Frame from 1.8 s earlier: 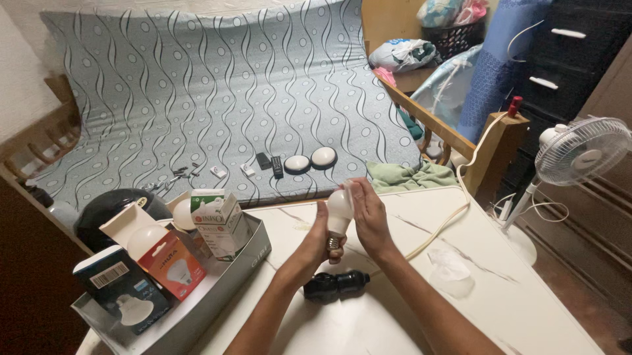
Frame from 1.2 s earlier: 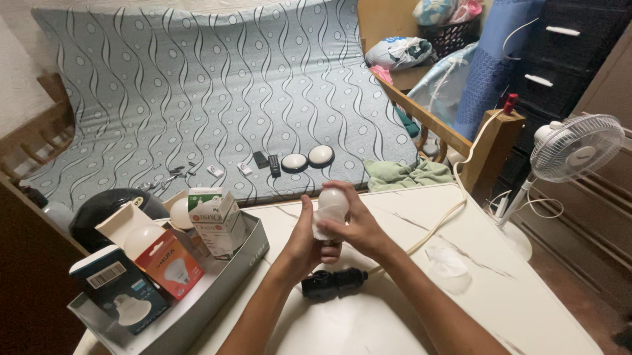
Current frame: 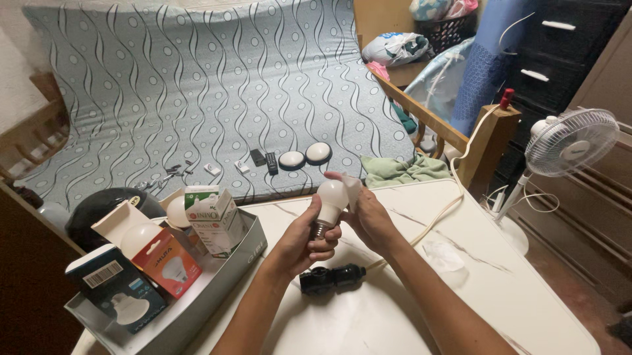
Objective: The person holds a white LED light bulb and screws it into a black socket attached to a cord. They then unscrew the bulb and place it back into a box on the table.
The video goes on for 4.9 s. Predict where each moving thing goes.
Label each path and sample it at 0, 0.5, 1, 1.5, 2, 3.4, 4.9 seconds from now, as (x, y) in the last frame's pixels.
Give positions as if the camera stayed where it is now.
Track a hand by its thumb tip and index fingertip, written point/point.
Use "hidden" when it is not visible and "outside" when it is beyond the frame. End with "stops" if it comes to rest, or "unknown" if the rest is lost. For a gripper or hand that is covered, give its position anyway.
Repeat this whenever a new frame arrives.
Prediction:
white LED light bulb: (329, 205) (325, 202) (329, 203) (335, 204) (345, 212) (348, 210) (326, 204)
small white tissue wipe: (353, 191) (342, 211) (342, 213) (333, 227) (345, 195) (349, 198) (357, 198)
left hand: (313, 193)/(342, 220) (307, 191)/(335, 213) (314, 192)/(336, 224) (316, 197)/(341, 222) (334, 208)/(354, 217) (353, 235)/(349, 203) (309, 198)/(315, 189)
right hand: (353, 180)/(327, 176) (337, 216)/(330, 168) (333, 220)/(330, 173) (329, 208)/(332, 181) (352, 180)/(341, 185) stops

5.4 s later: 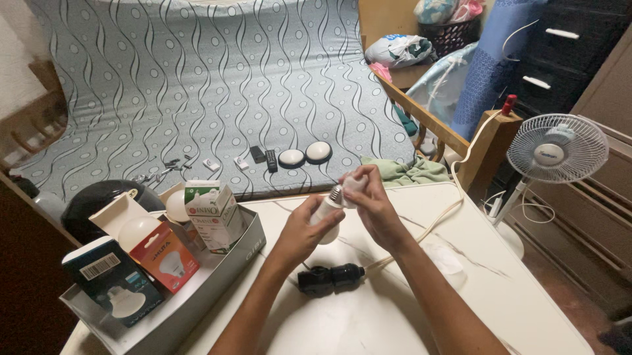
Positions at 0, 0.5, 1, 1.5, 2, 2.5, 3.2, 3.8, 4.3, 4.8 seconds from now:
white LED light bulb: (327, 213) (322, 211) (322, 218) (320, 212) (320, 211) (334, 221) (336, 219) (331, 214) (336, 204) (340, 205)
small white tissue wipe: (354, 188) (343, 196) (336, 211) (345, 200) (347, 207) (348, 220) (348, 217) (358, 203) (365, 200) (368, 199)
left hand: (344, 212)/(339, 203) (335, 224)/(326, 200) (333, 231)/(324, 205) (332, 224)/(325, 199) (332, 219)/(324, 213) (339, 232)/(341, 206) (342, 233)/(341, 206) (321, 202)/(324, 202) (322, 194)/(316, 175) (320, 199)/(331, 200)
right hand: (348, 193)/(357, 176) (337, 208)/(361, 179) (335, 213)/(334, 204) (348, 192)/(338, 199) (340, 208)/(334, 200) (346, 196)/(343, 212) (348, 190)/(345, 210) (357, 185)/(354, 200) (367, 179)/(363, 197) (374, 177)/(368, 194)

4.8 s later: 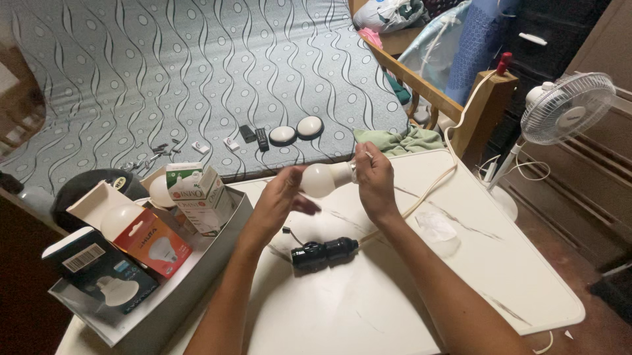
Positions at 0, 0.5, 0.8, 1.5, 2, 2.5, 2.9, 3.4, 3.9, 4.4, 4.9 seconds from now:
left hand: (304, 172)/(316, 173) (316, 169)/(317, 174) (320, 197)/(296, 148) (309, 177)/(314, 183) (329, 202)/(319, 164) (327, 196)/(324, 161) (326, 200)/(320, 160) (323, 191)/(314, 156) (329, 198)/(320, 156) (319, 193)/(297, 151) (326, 190)/(316, 156)

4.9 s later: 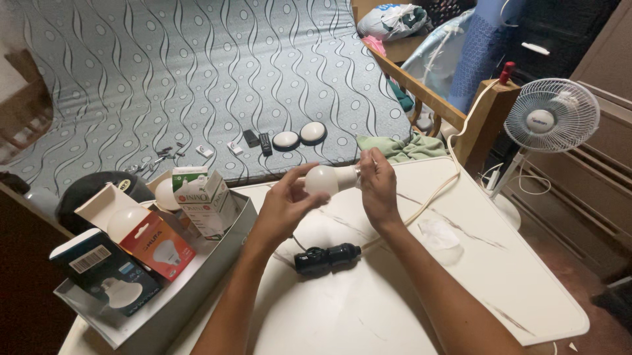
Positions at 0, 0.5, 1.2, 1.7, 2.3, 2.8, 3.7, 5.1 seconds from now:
white LED light bulb: (330, 180) (329, 181) (321, 168) (308, 176) (283, 182) (287, 181) (296, 184) (310, 189)
small white tissue wipe: (358, 174) (358, 175) (347, 176) (364, 152) (295, 173) (297, 173) (300, 171) (311, 176)
left hand: (329, 196)/(319, 163) (326, 199)/(305, 155) (318, 193)/(303, 160) (311, 187)/(292, 167) (279, 172)/(280, 173) (287, 180)/(287, 171) (310, 202)/(304, 175) (329, 212)/(316, 176)
right hand: (363, 152)/(358, 169) (364, 155)/(358, 169) (349, 162)/(341, 180) (361, 151)/(370, 140) (298, 204)/(295, 167) (297, 203)/(302, 156) (305, 215)/(291, 179) (311, 224)/(303, 179)

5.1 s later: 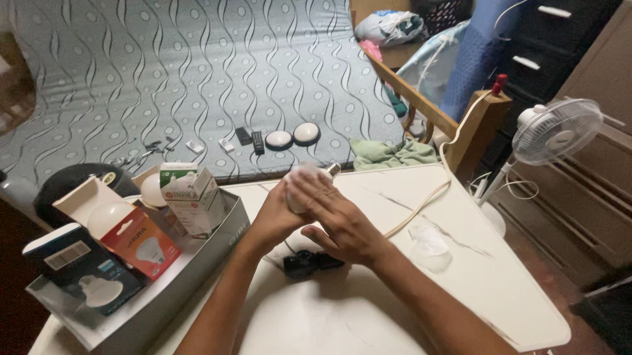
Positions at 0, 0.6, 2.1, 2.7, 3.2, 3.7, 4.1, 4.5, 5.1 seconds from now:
small white tissue wipe: (307, 176) (318, 172) (318, 173) (319, 174) (319, 159) (314, 168) (308, 186) (323, 173) (316, 176)
left hand: (322, 213)/(311, 176) (321, 215)/(315, 180) (320, 215)/(313, 177) (304, 192)/(313, 179) (299, 193)/(301, 171) (311, 204)/(311, 174) (321, 215)/(322, 180) (315, 211)/(314, 174) (321, 211)/(317, 173)
right hand: (304, 225)/(298, 179) (317, 209)/(315, 173) (334, 186)/(325, 167) (327, 186)/(318, 167) (319, 201)/(319, 158) (322, 196)/(305, 173) (322, 201)/(310, 193) (328, 190)/(316, 182) (323, 194)/(310, 181)

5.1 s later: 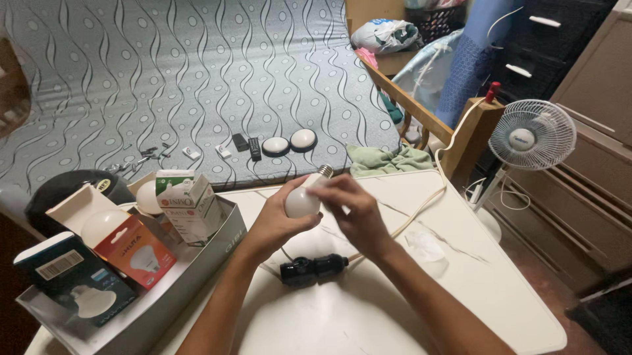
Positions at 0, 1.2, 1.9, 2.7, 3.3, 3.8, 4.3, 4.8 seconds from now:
white LED light bulb: (306, 196) (312, 204) (306, 206) (313, 203) (312, 201) (306, 198) (312, 203) (308, 209)
small white tissue wipe: (316, 183) (317, 189) (313, 191) (332, 178) (326, 187) (319, 188) (308, 168) (305, 186)
left hand: (321, 218)/(316, 181) (327, 228)/(322, 188) (323, 228)/(317, 186) (325, 226)/(314, 191) (318, 225)/(314, 186) (311, 205)/(292, 182) (292, 179)/(312, 180) (307, 202)/(303, 195)
right hand: (323, 201)/(310, 188) (324, 204)/(315, 197) (319, 207)/(308, 194) (333, 188)/(327, 178) (332, 191)/(328, 186) (327, 197)/(319, 183) (332, 192)/(317, 164) (332, 186)/(310, 177)

